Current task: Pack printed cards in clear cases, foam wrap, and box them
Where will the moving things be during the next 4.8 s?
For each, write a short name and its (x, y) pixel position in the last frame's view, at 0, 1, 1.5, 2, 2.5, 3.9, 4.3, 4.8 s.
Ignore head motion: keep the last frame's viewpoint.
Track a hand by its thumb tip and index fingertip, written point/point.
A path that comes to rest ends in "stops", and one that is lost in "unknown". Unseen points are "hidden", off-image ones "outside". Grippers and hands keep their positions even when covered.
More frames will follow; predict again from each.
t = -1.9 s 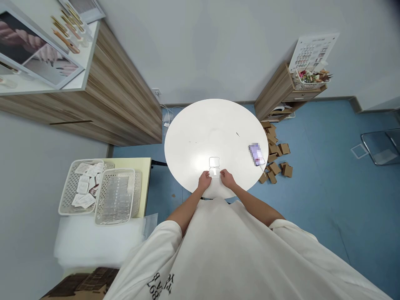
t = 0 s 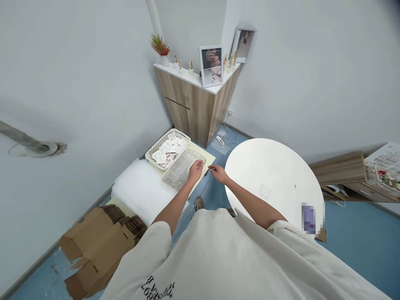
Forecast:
white printed card: hidden hidden hidden (176, 139) (219, 155) (264, 201) stops
left hand: (201, 165)/(203, 161) (179, 145)/(179, 142) (180, 144)/(179, 142) (176, 139)/(177, 137) (213, 153)/(215, 152) (264, 204)/(262, 198) (262, 197)/(260, 192) (266, 192)/(264, 184)
right hand: (211, 170)/(207, 168) (200, 157)/(197, 156) (200, 157)/(197, 156) (202, 157)/(200, 156) (227, 153)/(223, 155) (271, 207)/(269, 205) (276, 203)/(273, 200) (279, 193)/(276, 191)

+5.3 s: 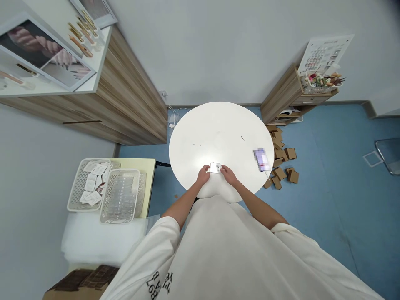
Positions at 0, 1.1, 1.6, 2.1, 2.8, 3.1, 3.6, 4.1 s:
clear plastic hinged case: (215, 168) (201, 167) (194, 168) stops
white printed card: (215, 169) (201, 167) (194, 168) stops
brown cardboard mailer box: outside outside outside outside outside outside (93, 287) (96, 283)
left hand: (209, 174)/(210, 168) (195, 185)/(200, 174) (186, 188)/(192, 174) (188, 208)/(189, 191) (170, 258)/(167, 242) outside/(122, 288) outside outside
right hand: (221, 170)/(221, 166) (205, 183)/(203, 172) (198, 189)/(199, 175) (204, 204)/(205, 191) (186, 245)/(182, 233) (147, 278)/(142, 267) outside outside

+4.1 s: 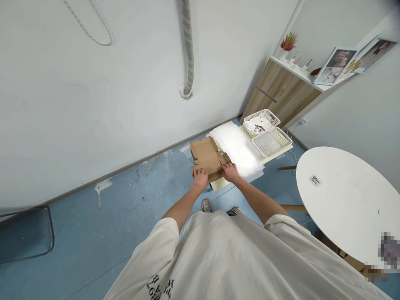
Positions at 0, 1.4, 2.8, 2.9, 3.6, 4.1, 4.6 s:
brown cardboard mailer box: (208, 158) (257, 147) (347, 203) (345, 203) (332, 201) stops
left hand: (206, 179)/(207, 175) (255, 166)/(260, 159) (347, 204)/(347, 205) (344, 203)/(344, 205) (337, 207)/(340, 207) (337, 207)/(346, 206) (337, 206)/(347, 205)
right hand: (224, 172)/(221, 167) (281, 166)/(277, 157) (372, 229)/(364, 221) (367, 227)/(360, 220) (356, 224)/(349, 220) (371, 209)/(365, 208) (381, 214)/(369, 212)

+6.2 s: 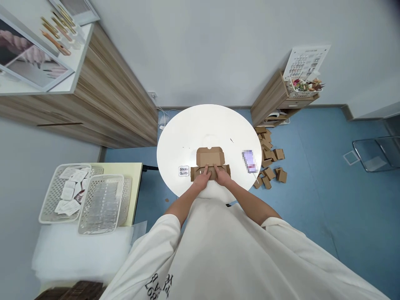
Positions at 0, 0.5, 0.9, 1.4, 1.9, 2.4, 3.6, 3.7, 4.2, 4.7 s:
left hand: (206, 182)/(211, 174) (196, 183)/(193, 170) (198, 179)/(199, 170) (203, 180)/(204, 169) (204, 182)/(206, 174) (200, 182)/(202, 179) (203, 181)/(206, 173) stops
right hand: (216, 179)/(215, 164) (216, 181)/(215, 165) (216, 181)/(215, 165) (216, 182)/(215, 165) (216, 181)/(215, 164) (217, 181)/(215, 164) (229, 180)/(228, 168) (227, 178)/(226, 168) (223, 175)/(222, 164) (222, 176)/(221, 172)

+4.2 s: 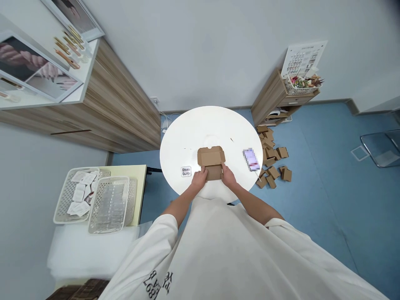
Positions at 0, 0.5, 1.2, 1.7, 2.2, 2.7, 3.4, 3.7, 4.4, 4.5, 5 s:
clear plastic hinged case: (186, 172) (186, 172) (186, 172) (186, 172) (186, 172) (185, 171) (186, 172) (192, 171) (213, 173) stops
white printed card: (186, 172) (186, 172) (186, 172) (186, 172) (186, 172) (185, 171) (186, 172) (192, 171) (213, 173) stops
left hand: (205, 181)/(208, 172) (204, 181)/(208, 172) (204, 181)/(208, 172) (205, 181)/(207, 173) (200, 176)/(200, 169) (188, 173)/(181, 170) (188, 173)/(182, 171) (188, 170)/(189, 171) (208, 172)/(208, 171) (203, 169)/(203, 167) (198, 162)/(197, 158)
right hand: (224, 174)/(222, 163) (223, 175)/(222, 171) (223, 174)/(221, 170) (222, 180)/(218, 168) (222, 179)/(218, 166) (223, 178)/(217, 166) (222, 178)/(217, 166) (222, 178)/(218, 166) (223, 178)/(218, 166) (223, 179)/(218, 167) (225, 162)/(228, 156)

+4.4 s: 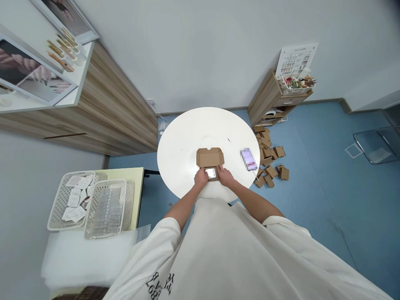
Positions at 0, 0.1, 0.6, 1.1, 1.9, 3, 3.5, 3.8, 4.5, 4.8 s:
left hand: (206, 173)/(207, 171) (201, 170)/(201, 167) (196, 163)/(195, 159) (192, 157)/(199, 159) (201, 167)/(200, 164) (201, 176)/(198, 173) (201, 175)/(196, 165) (199, 170)/(197, 162) stops
right hand: (221, 179)/(216, 167) (221, 179)/(216, 167) (223, 162)/(226, 156) (227, 156)/(221, 156) (220, 162)/(218, 158) (219, 174)/(220, 170) (219, 172)/(221, 163) (220, 169)/(218, 160) (220, 165)/(217, 160) (220, 165)/(217, 159)

